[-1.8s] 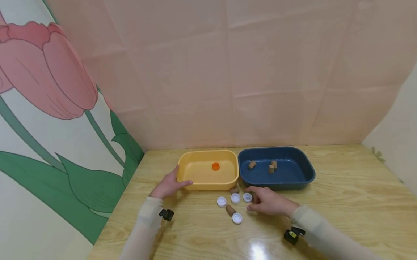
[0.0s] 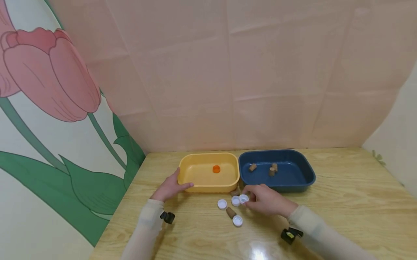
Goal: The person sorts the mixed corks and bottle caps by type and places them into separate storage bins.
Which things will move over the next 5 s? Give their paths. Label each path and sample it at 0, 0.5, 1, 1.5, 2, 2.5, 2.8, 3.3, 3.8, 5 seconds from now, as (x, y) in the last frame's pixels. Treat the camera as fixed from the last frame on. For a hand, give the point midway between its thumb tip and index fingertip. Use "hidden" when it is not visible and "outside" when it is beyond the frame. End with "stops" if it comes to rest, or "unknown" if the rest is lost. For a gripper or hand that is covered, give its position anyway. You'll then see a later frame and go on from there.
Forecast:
white bottle cap with printed inside: (244, 199) (240, 186) (231, 174) (219, 164) (210, 162) (208, 167) (207, 169) (207, 172) stops
right hand: (250, 202) (246, 189) (237, 176) (225, 166) (216, 164) (214, 169) (214, 170) (214, 173) (215, 172) (230, 202)

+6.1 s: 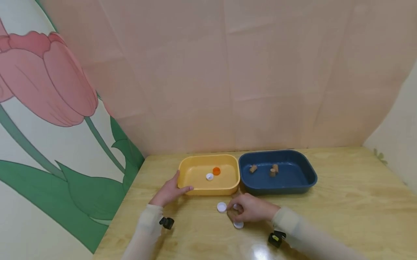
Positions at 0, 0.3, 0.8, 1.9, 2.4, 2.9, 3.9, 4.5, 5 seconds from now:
brown cork: (231, 215) (231, 215) (232, 214) (241, 199) (250, 182) (258, 169) (260, 159) (260, 164) (260, 166)
right hand: (238, 216) (237, 216) (239, 214) (246, 201) (257, 183) (265, 170) (267, 162) (267, 164) (267, 165)

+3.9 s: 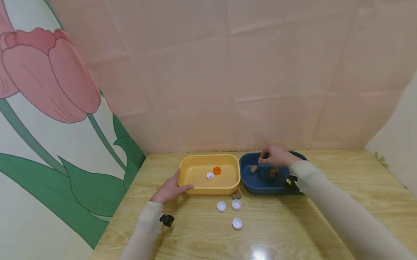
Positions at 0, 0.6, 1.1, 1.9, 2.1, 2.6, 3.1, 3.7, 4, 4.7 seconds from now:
brown cork: (261, 160) (260, 164) (260, 166) stops
right hand: (268, 162) (267, 165) (267, 166) (268, 167) (269, 166) (268, 164) (260, 173) (254, 199) (248, 214) (244, 224)

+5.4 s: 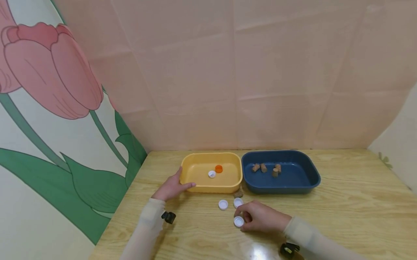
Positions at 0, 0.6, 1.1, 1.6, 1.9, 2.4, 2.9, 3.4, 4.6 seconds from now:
white bottle cap: (239, 222) (235, 209) (229, 184) (221, 171) (219, 167) (217, 169) (219, 172) (219, 172) hidden
right hand: (246, 225) (241, 212) (234, 187) (227, 174) (225, 171) (225, 171) (228, 172) (228, 173) (225, 173)

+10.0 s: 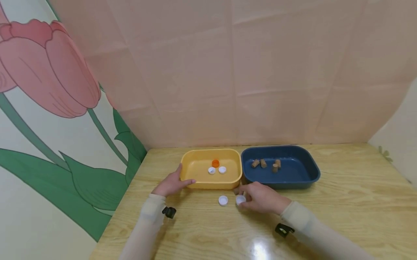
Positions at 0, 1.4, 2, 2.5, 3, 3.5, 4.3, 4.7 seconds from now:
translucent white bottle cap: (240, 200) (238, 186) (236, 178) (226, 164) (218, 159) (211, 157) (206, 171) (206, 174)
right hand: (244, 200) (245, 189) (243, 182) (233, 167) (225, 161) (217, 159) (213, 172) (212, 174)

